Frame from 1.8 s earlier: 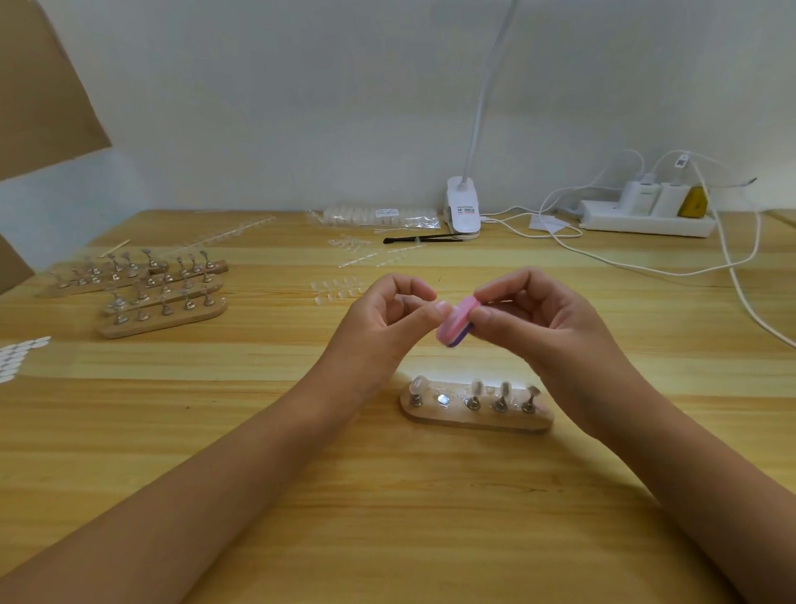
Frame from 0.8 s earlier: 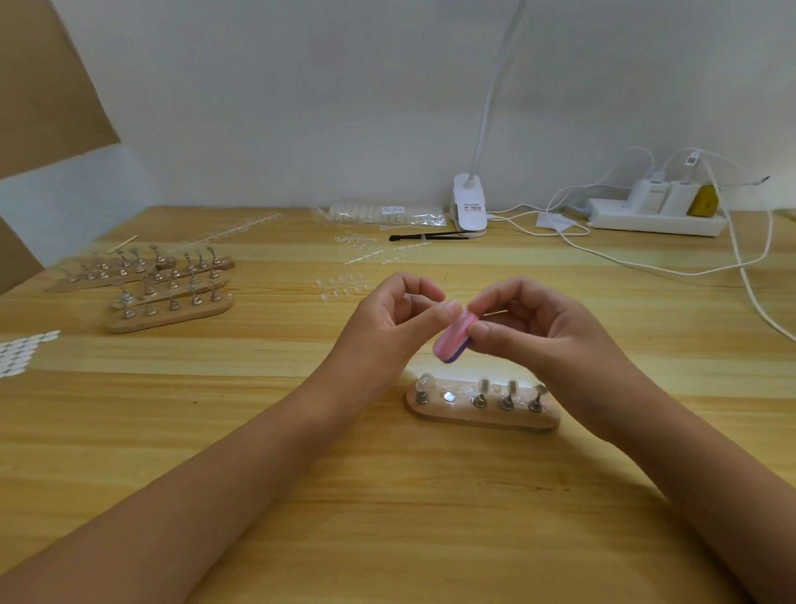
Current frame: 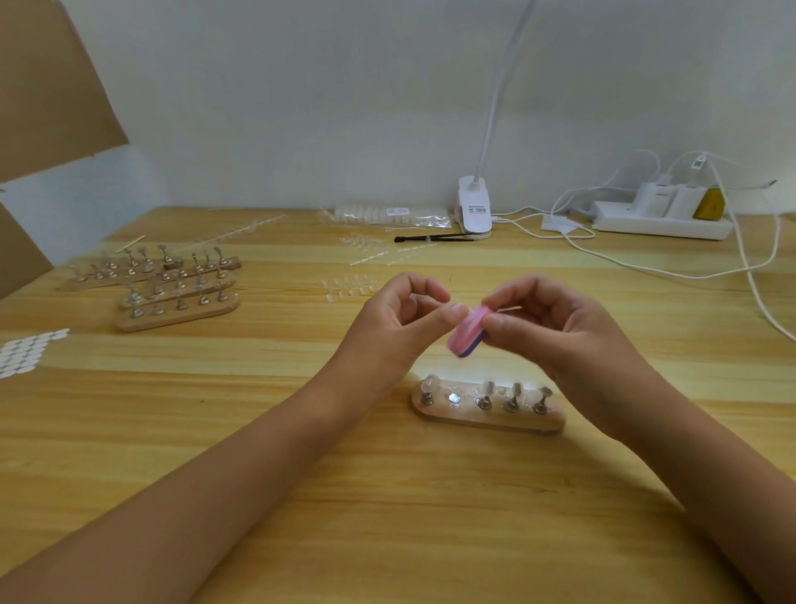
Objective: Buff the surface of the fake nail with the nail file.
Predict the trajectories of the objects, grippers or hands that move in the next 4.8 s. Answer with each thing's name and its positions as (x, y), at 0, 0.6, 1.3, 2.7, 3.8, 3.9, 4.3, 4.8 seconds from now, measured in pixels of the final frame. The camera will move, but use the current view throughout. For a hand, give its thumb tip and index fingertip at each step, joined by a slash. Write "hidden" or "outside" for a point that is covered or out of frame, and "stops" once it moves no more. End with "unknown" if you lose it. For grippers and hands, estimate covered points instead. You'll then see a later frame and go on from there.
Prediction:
pink and purple nail buffer: (469, 331) (478, 314) (465, 334) (525, 456) (516, 298) (528, 291) (485, 319) (472, 329)
left hand: (463, 304)/(453, 299) (464, 303)/(451, 299) (464, 305)/(453, 300) (459, 300)/(448, 295) (449, 293)/(444, 288) (453, 296)/(444, 289) (461, 304)/(450, 293) (462, 302)/(449, 296)
right hand: (496, 321)/(488, 301) (502, 310)/(496, 293) (486, 324)/(482, 308) (516, 304)/(508, 301) (519, 331)/(493, 280) (525, 314)/(504, 272) (487, 341)/(474, 291) (476, 349)/(478, 302)

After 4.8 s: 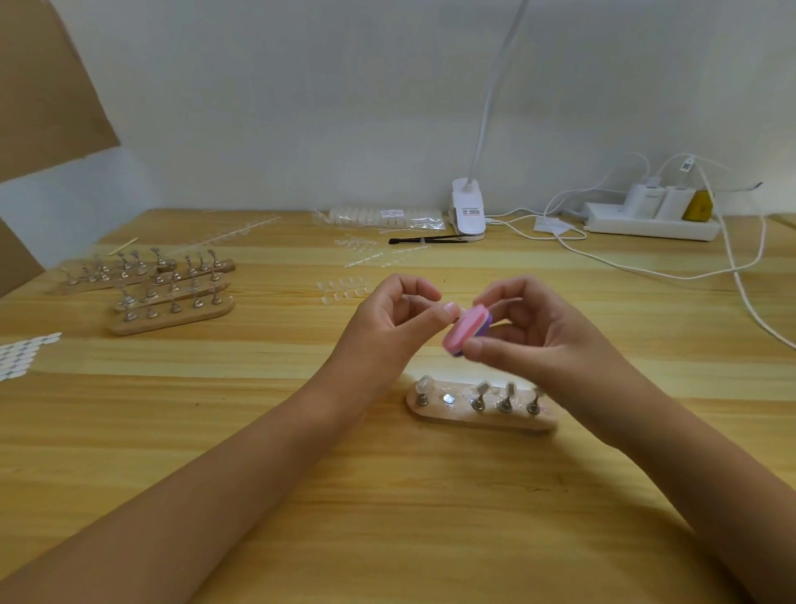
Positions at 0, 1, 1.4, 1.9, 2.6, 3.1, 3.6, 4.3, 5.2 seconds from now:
pink and purple nail buffer: (466, 330) (478, 323) (486, 305) (488, 305) (470, 318) (463, 326) (512, 285) (485, 311) (485, 309)
clear fake nail on metal peg: (456, 311) (460, 314) (458, 310) (458, 308) (456, 306) (456, 307) (458, 306) (475, 326) (459, 311)
left hand: (456, 304)/(444, 298) (459, 306)/(447, 304) (456, 303)/(442, 300) (456, 300)/(438, 297) (452, 308)/(434, 298) (459, 309)/(417, 305) (461, 305)/(411, 304) (478, 321)/(454, 300) (456, 301)/(427, 297)
right hand: (470, 350)/(472, 303) (489, 330)/(485, 303) (491, 315)/(496, 290) (493, 313)/(501, 292) (477, 326)/(488, 302) (472, 334)/(484, 312) (516, 287)/(526, 272) (495, 306)/(474, 282) (503, 303)/(495, 295)

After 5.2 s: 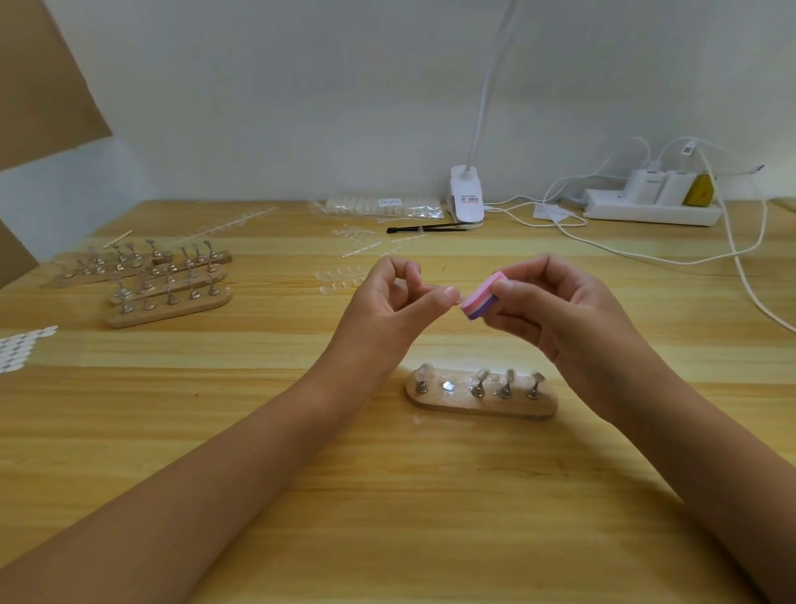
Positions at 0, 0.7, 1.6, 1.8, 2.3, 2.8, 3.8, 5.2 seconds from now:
pink and purple nail buffer: (484, 295) (496, 293) (493, 295) (501, 286) (506, 278) (533, 263) (492, 289) (479, 321)
clear fake nail on metal peg: (458, 296) (461, 302) (454, 377) stops
clear fake nail on metal peg: (479, 385) (479, 385) (479, 385) (479, 385) (493, 369) (461, 285) (473, 301) (470, 297)
left hand: (454, 288)/(426, 284) (452, 293)/(443, 285) (476, 348)/(464, 352) (493, 380)/(487, 354) (489, 359)/(482, 351) (470, 283)/(473, 288) (466, 303)/(479, 294) (467, 299)/(477, 302)
right hand: (502, 288)/(494, 281) (511, 280)/(501, 276) (510, 281)/(490, 278) (522, 270)/(501, 266) (526, 260)/(505, 262) (545, 252)/(535, 257) (506, 288)/(484, 269) (489, 308)/(454, 291)

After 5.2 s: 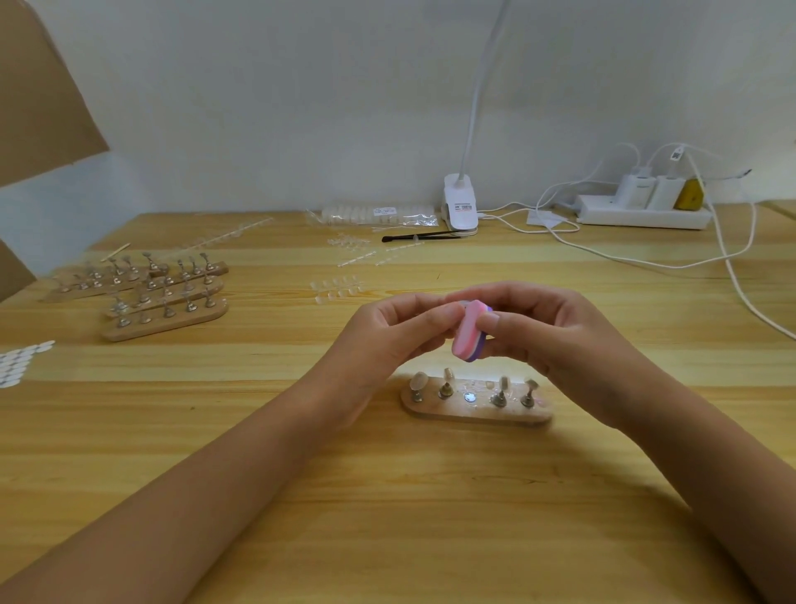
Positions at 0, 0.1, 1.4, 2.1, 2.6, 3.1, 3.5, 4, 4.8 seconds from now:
pink and purple nail buffer: (470, 330) (470, 329) (464, 316) (476, 317) (481, 311) (476, 321) (484, 304) (474, 325) (481, 301)
clear fake nail on metal peg: (461, 306) (461, 306) (456, 303) (454, 307) (460, 308) (459, 320) (467, 323) (461, 314) (457, 307)
left hand: (458, 308)/(469, 310) (465, 305)/(470, 315) (452, 302)/(465, 321) (460, 312)/(457, 314) (471, 317)/(461, 315) (468, 323)/(461, 326) (471, 326)/(463, 332) (458, 314)/(455, 331) (450, 299)/(463, 314)
right hand: (479, 317)/(446, 301) (476, 318)/(445, 299) (474, 310)/(472, 294) (483, 304)/(458, 284) (489, 297)/(469, 278) (485, 308)/(463, 287) (499, 294)/(477, 273) (486, 309)/(463, 293) (501, 297)/(488, 281)

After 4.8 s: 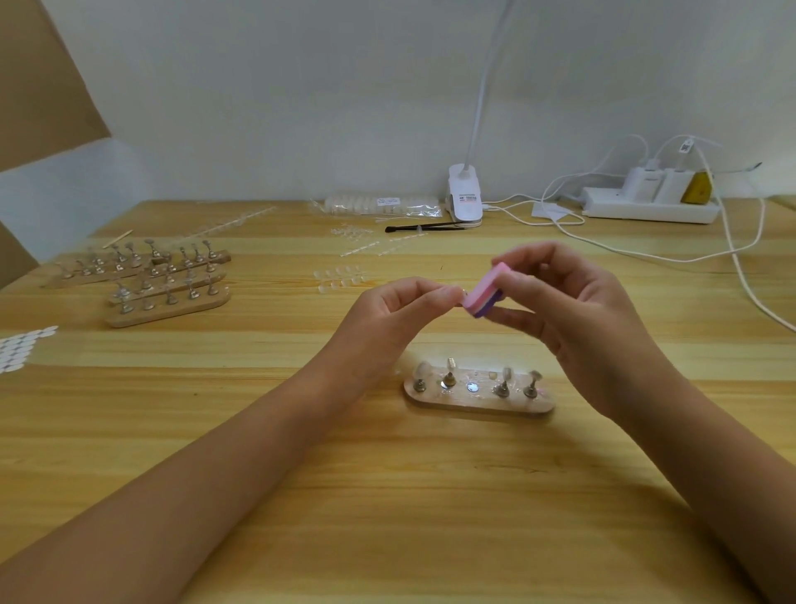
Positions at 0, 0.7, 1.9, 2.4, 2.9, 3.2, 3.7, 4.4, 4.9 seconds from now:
pink and purple nail buffer: (486, 290) (484, 293) (473, 294) (484, 289) (513, 270) (473, 310) (467, 305) (471, 297) (459, 308)
right hand: (507, 286)/(494, 271) (508, 285)/(497, 269) (494, 288)/(485, 274) (502, 283)/(493, 263) (529, 259)/(552, 249) (492, 301)/(485, 281) (485, 296)/(486, 280) (491, 291)/(490, 275) (481, 296)/(474, 282)

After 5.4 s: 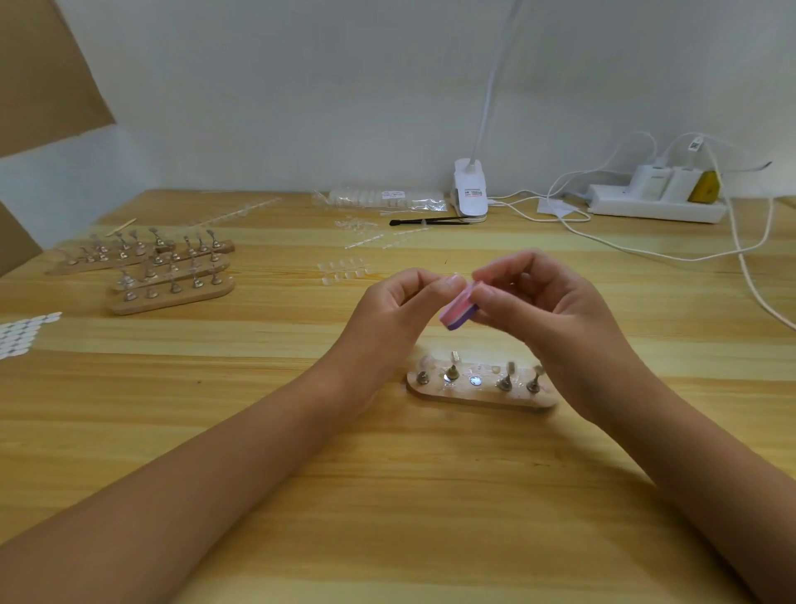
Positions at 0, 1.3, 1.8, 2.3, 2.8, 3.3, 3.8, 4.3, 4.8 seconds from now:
pink and purple nail buffer: (461, 308) (473, 303) (475, 298) (475, 296) (471, 296) (474, 291) (487, 281) (470, 297) (497, 273)
right hand: (482, 295)/(477, 279) (489, 287)/(486, 271) (490, 286)/(491, 270) (490, 283)/(489, 270) (488, 284)/(488, 273) (494, 282)/(492, 270) (503, 276)/(503, 261) (487, 285)/(488, 274) (515, 260)/(513, 249)

